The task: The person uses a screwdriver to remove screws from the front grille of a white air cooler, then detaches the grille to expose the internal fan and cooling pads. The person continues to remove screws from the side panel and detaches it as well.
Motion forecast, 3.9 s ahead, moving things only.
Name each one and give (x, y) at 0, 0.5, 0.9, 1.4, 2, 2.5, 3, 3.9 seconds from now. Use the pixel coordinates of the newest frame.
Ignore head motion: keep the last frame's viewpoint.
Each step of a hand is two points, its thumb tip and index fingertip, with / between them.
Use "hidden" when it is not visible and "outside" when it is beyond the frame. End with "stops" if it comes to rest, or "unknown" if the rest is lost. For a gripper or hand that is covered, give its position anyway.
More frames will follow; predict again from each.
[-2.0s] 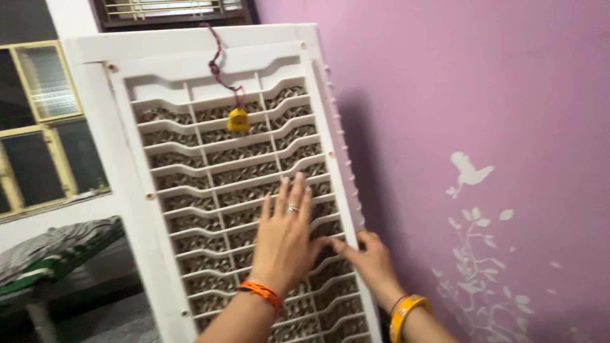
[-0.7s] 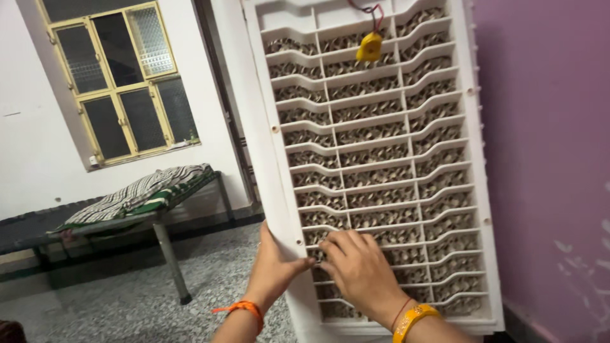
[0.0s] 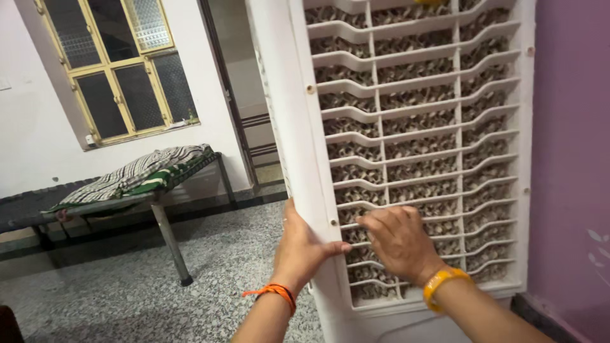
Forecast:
left hand: (349, 252)/(299, 203) (329, 241)/(303, 196) (330, 245)/(305, 198) (350, 258)/(310, 231) (356, 260)/(309, 232) (344, 232)/(300, 193) (349, 243)/(303, 196) (346, 245)/(302, 193)
right hand: (369, 237)/(357, 217) (346, 234)/(350, 233) (356, 236)/(351, 234) (377, 292)/(375, 289) (355, 253)/(362, 243) (335, 226)/(341, 228) (335, 226)/(341, 220) (338, 238)/(342, 230)

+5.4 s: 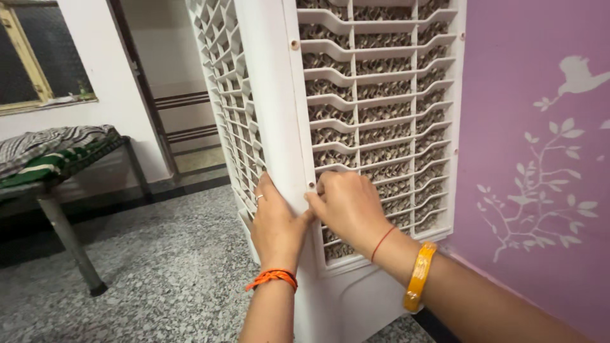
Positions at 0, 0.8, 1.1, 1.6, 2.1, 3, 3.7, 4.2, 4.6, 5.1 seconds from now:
left hand: (316, 207)/(262, 173) (315, 203)/(266, 176) (312, 203)/(263, 177) (307, 198)/(260, 170) (315, 201)/(263, 179) (312, 204)/(269, 179) (316, 203)/(267, 174) (317, 205)/(263, 175) (308, 217)/(260, 178) outside
right hand: (312, 197)/(325, 196) (318, 185)/(325, 189) (311, 189)/(317, 188) (325, 191)/(332, 187) (326, 199)/(334, 193) (326, 196)/(333, 190) (311, 194)/(318, 193) (312, 195)/(319, 191) (316, 184)/(316, 193) outside

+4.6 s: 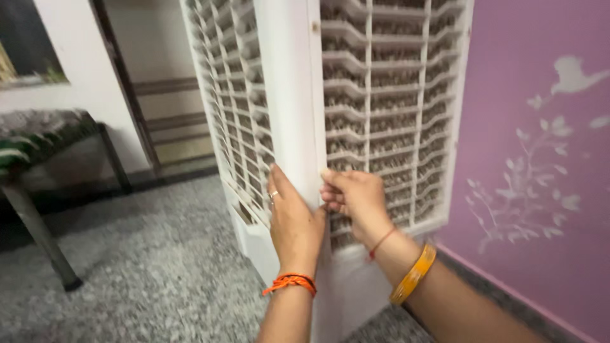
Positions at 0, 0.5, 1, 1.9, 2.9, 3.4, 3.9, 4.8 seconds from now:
small screwdriver: hidden outside outside (345, 187) (344, 190) (319, 193) (329, 197) (340, 195)
left hand: (319, 207)/(271, 166) outside (326, 334)/(333, 319) (317, 197)/(252, 136) (320, 196)/(256, 136) (313, 195)/(258, 139) (321, 205)/(258, 138) (319, 203)/(250, 133)
right hand: (327, 174)/(326, 183) outside outside (356, 190)/(351, 186) (352, 199)/(351, 193) (321, 226)/(325, 195) (340, 204)/(328, 196) (345, 202)/(340, 192)

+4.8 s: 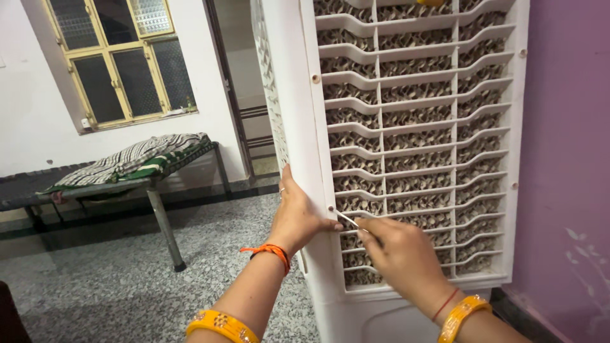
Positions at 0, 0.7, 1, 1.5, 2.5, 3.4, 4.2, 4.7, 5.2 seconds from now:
small screwdriver: (356, 225) (353, 230) (362, 212) (359, 206) (353, 197) (339, 220) (350, 216) (343, 221) (353, 212)
left hand: (344, 230)/(284, 163) (344, 230)/(284, 161) (343, 231)/(285, 162) (345, 227)/(284, 159) (338, 238)/(287, 162) (334, 240)/(289, 163) (332, 222)/(286, 165) (333, 226)/(289, 170) (330, 228)/(291, 167)
right hand: (361, 233)/(358, 221) (362, 236)/(353, 232) (376, 221)/(370, 213) (367, 209)/(365, 205) (343, 201)/(363, 193) (331, 223)/(346, 238) (356, 219)/(366, 230) (351, 220)/(362, 241) (352, 97)/(340, 131)

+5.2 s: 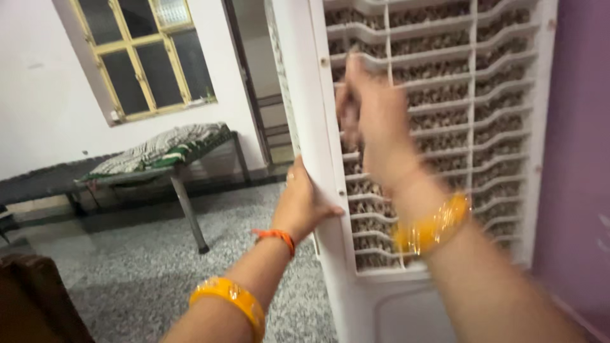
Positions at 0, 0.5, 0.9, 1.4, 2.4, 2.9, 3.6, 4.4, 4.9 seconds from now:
small screwdriver: (365, 198) (376, 189) (373, 193) (366, 201) (386, 193) stops
left hand: (341, 213)/(302, 152) (338, 200)/(328, 187) (332, 192)/(331, 194) (337, 194)/(331, 189) (332, 202)/(327, 204) (333, 193)/(331, 193) (336, 198)/(334, 196) (328, 202)/(322, 192) (322, 214)/(320, 209)
right hand: (361, 79)/(349, 114) (361, 203)/(367, 200) (367, 202)/(367, 188) (367, 197)/(369, 196) (372, 198)/(376, 189) stops

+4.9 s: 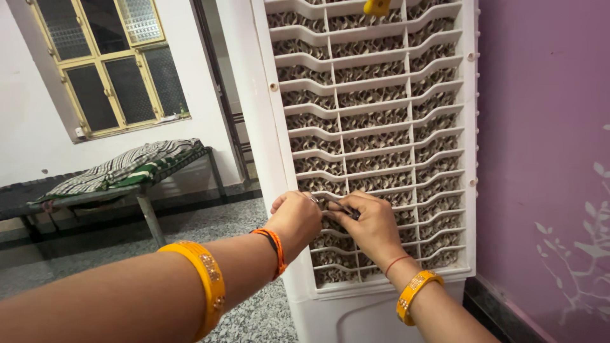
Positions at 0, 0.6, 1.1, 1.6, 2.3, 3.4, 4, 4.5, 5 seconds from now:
white cooler grille panel with cooling pad: (374, 114) (374, 114) (374, 114) (369, 118) (373, 121) (375, 65) (359, 60) (374, 71) (348, 68)
left hand: (287, 230)/(285, 225) (290, 244)/(289, 236) (306, 309)/(305, 293) (313, 270)/(283, 221) (310, 272)/(278, 217) (247, 24)/outside (251, 44)/outside (266, 67)/outside (252, 37)/(262, 21)
right hand: (335, 214)/(336, 205) (333, 297)/(344, 286) (338, 310)/(325, 285) (339, 293)/(335, 285) (341, 301)/(339, 291) outside outside outside (294, 29)/(295, 23)

